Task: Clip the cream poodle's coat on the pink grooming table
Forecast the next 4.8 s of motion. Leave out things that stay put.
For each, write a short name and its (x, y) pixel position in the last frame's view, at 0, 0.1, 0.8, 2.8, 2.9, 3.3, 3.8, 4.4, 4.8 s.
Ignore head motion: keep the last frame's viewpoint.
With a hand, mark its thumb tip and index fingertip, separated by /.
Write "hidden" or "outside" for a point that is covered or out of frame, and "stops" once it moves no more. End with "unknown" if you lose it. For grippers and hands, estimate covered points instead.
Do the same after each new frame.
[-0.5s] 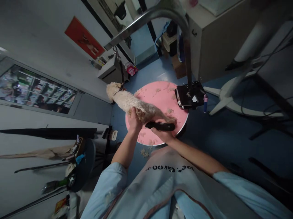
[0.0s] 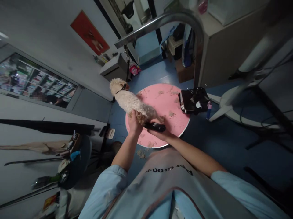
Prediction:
black and white electric clipper: (155, 127) (157, 126) (152, 108) (154, 108) (161, 109) (177, 126) (170, 123) (157, 124) (157, 124)
right hand: (149, 129)/(151, 123) (150, 129)/(151, 123) (146, 111)/(149, 110) (148, 113)/(153, 111) (156, 107)/(162, 108) (175, 119)/(176, 123) (166, 126)/(170, 124) (149, 115)/(151, 119) (146, 128)/(147, 127)

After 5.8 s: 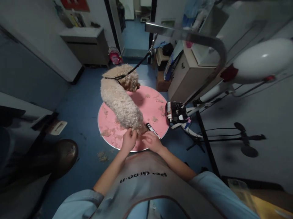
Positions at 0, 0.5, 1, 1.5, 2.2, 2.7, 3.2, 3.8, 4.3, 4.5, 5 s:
metal grooming scissors: hidden hidden hidden hidden (191, 132) (147, 142) (141, 137) (140, 137) (142, 134) (142, 133) (139, 132)
left hand: (136, 131)/(135, 135) (132, 129)/(131, 133) (133, 130)/(134, 131) (132, 134)/(134, 136) (128, 131)/(130, 136) (125, 134)/(129, 138) (129, 138)/(131, 139) (122, 135)/(127, 137) (122, 132)/(128, 134) (131, 133)/(127, 126) (129, 133)/(132, 133)
right hand: (144, 139)/(143, 137) (186, 121)/(188, 121) (194, 104)/(191, 104) (177, 106)/(178, 106) (198, 136)/(198, 140) (154, 151)/(144, 140) (145, 144)/(135, 137) (146, 142)/(135, 134) (147, 140)/(138, 132) (145, 139)/(137, 130) (140, 140)/(134, 127)

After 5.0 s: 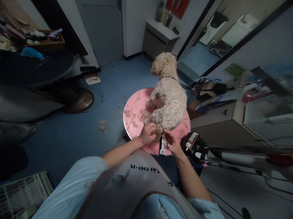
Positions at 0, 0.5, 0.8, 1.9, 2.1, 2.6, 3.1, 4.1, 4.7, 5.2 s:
metal grooming scissors: (165, 139) (167, 140) (188, 155) (160, 140) (163, 140) (162, 141) (160, 144) (184, 136) (160, 137) (158, 136)
left hand: (155, 131)/(157, 133) (151, 129)/(156, 128) (148, 125)/(150, 127) (154, 131)/(153, 124) (158, 130)/(158, 122) (158, 128)/(157, 124) (155, 123)/(153, 125) (152, 129)/(152, 130) (151, 123)/(153, 124) (150, 123)/(152, 125)
right hand: (163, 145)/(162, 131) (169, 150)/(165, 134) (184, 165)/(183, 145) (158, 144)/(158, 132) (160, 146)/(160, 132) (160, 148)/(163, 134) (158, 153)/(157, 139) (173, 133)/(178, 123) (156, 142)/(156, 134) (155, 141)/(153, 134)

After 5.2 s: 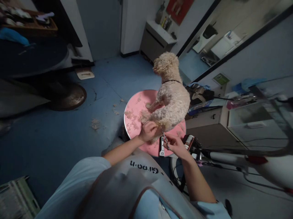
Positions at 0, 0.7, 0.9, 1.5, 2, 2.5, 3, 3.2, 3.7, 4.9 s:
metal grooming scissors: (165, 139) (173, 135) (176, 138) (169, 129) (182, 123) (168, 144) (168, 139) (170, 140) (180, 137) hidden
left hand: (157, 126)/(158, 128) (155, 123)/(156, 124) (157, 121)/(158, 123) (159, 121)/(161, 122) (165, 122)/(165, 124) (166, 122)/(165, 125) (164, 125)/(166, 127) (164, 124)/(165, 125) (162, 130)/(163, 130) (164, 130)/(161, 131)
right hand: (163, 145)/(159, 138) (167, 146)/(170, 139) (166, 142)/(169, 138) (167, 128)/(165, 122) (174, 123)/(173, 126) (166, 155)/(160, 142) (163, 143)/(163, 140) (165, 140)/(167, 138) (171, 134)/(171, 133) unknown

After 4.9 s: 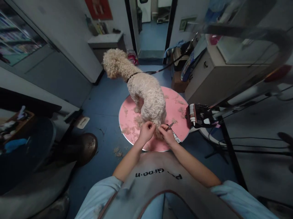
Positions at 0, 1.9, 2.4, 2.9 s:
left hand: (156, 125)/(155, 128) (149, 124)/(148, 128) (149, 119)/(146, 126) (150, 121)/(147, 127)

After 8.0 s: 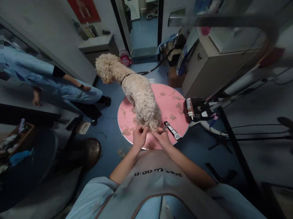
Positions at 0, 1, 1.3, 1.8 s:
right hand: (152, 131)/(156, 134) (152, 126)/(153, 130) (150, 126)/(151, 130) (155, 126)/(156, 129)

